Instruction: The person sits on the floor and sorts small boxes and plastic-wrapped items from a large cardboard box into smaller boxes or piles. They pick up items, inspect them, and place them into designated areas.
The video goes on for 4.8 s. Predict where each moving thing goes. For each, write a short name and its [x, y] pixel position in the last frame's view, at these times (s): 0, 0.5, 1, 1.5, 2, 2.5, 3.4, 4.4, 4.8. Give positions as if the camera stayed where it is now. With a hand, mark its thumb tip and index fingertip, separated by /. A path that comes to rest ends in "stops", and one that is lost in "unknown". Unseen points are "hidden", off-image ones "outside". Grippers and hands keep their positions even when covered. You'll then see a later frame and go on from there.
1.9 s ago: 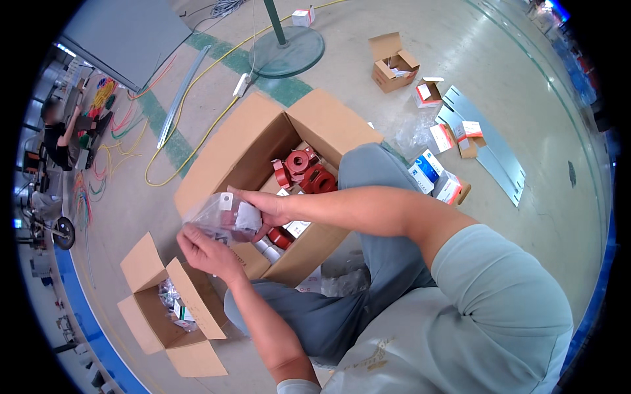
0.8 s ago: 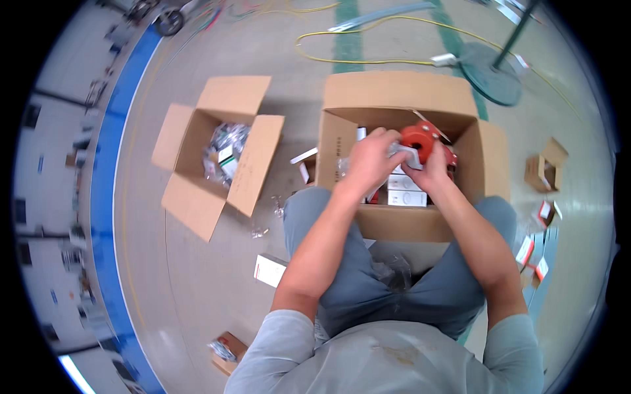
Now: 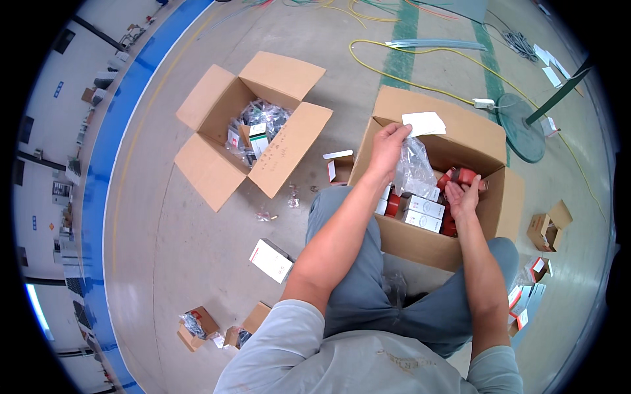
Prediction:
clear plastic bag: [415, 167] [293, 149] [301, 243] stops
folded white paper leaflet: [424, 124] [235, 141] hidden hidden hidden hidden hidden hidden hidden
small white product box: [426, 192] [426, 192] [417, 188] [425, 160] [442, 170] [448, 177] [442, 161] [386, 109] hidden
red ring-shaped current transformer: hidden hidden hidden hidden hidden hidden hidden [517, 180] [501, 175]
clear plastic bag: hidden hidden hidden hidden hidden hidden [455, 158] [471, 154] [455, 149]
folded white paper leaflet: hidden hidden hidden hidden hidden hidden hidden [466, 172] [454, 169]
left hand: [410, 126]/[413, 131] [250, 141]/[261, 132] [281, 246]/[266, 233] [395, 172]/[359, 136] [442, 200]/[420, 142] [435, 203]/[439, 148] [406, 135]/[425, 148] [385, 78]/[356, 69] [398, 142]/[392, 118]
right hand: [476, 173]/[458, 176] [421, 178]/[420, 178] [412, 194]/[419, 178] [423, 163]/[434, 155] [446, 175]/[445, 165] [446, 182]/[450, 161] [473, 163]/[463, 143] [469, 143]/[444, 139] [459, 141]/[432, 138]

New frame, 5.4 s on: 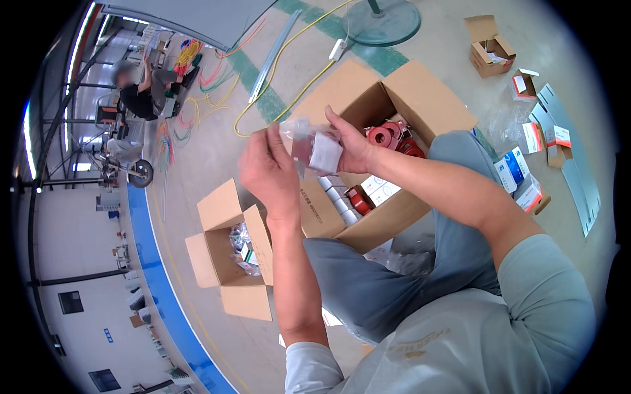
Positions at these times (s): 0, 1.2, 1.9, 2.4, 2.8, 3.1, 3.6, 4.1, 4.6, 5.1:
red ring-shaped current transformer: [312, 149] [369, 140] [384, 118] stops
clear plastic bag: [300, 141] hidden hidden hidden [367, 332] [367, 332] hidden hidden hidden hidden
folded white paper leaflet: [325, 154] [202, 281] [211, 309] [211, 309] [211, 309] [211, 309] hidden hidden hidden hidden
small white product box: [374, 184] [374, 184] [378, 180] [372, 175] [330, 178] [314, 188] [297, 189] [325, 189] [306, 190] [320, 189]
left hand: [275, 126]/[273, 136] [209, 267]/[223, 259] [312, 215]/[304, 211] [265, 259]/[257, 265] [250, 311]/[256, 308] [234, 282]/[226, 289] [345, 186]/[291, 182] [353, 201]/[305, 177] [345, 202]/[289, 181] [348, 199]/[296, 177]
right hand: [330, 106]/[301, 136] [359, 135]/[369, 124] [382, 191]/[376, 162] [383, 169]/[371, 155] [342, 158]/[334, 141] [331, 156]/[326, 141] [321, 183]/[319, 162] [343, 184]/[319, 153] [333, 153]/[307, 137] [342, 178]/[339, 170]

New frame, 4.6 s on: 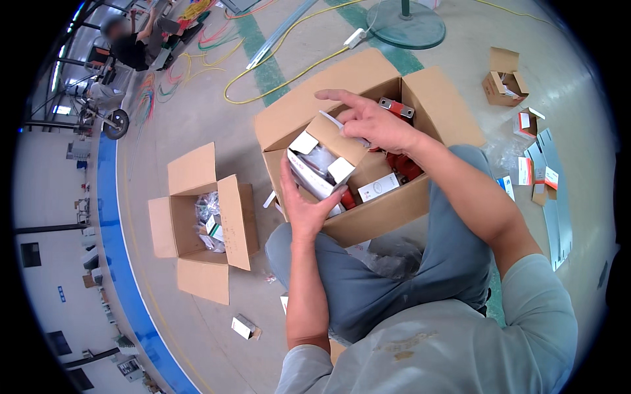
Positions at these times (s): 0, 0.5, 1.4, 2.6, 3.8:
small white product box: [318, 165] [328, 169] [283, 185] [262, 291] [262, 291]
red ring-shaped current transformer: hidden hidden [328, 137] [326, 151] [328, 127]
clear plastic bag: [319, 158] [323, 147] [331, 121] [310, 142] [265, 123]
folded white paper leaflet: hidden hidden [312, 130] [327, 151] [345, 136]
left hand: [343, 189]/[285, 154] [343, 187]/[296, 151] [299, 210]/[247, 181] [301, 143]/[284, 128] [208, 115]/[217, 123]
right hand: [346, 134]/[321, 110] [344, 163]/[342, 155] [359, 95]/[343, 92] [342, 107]/[304, 134] [346, 96]/[322, 112]

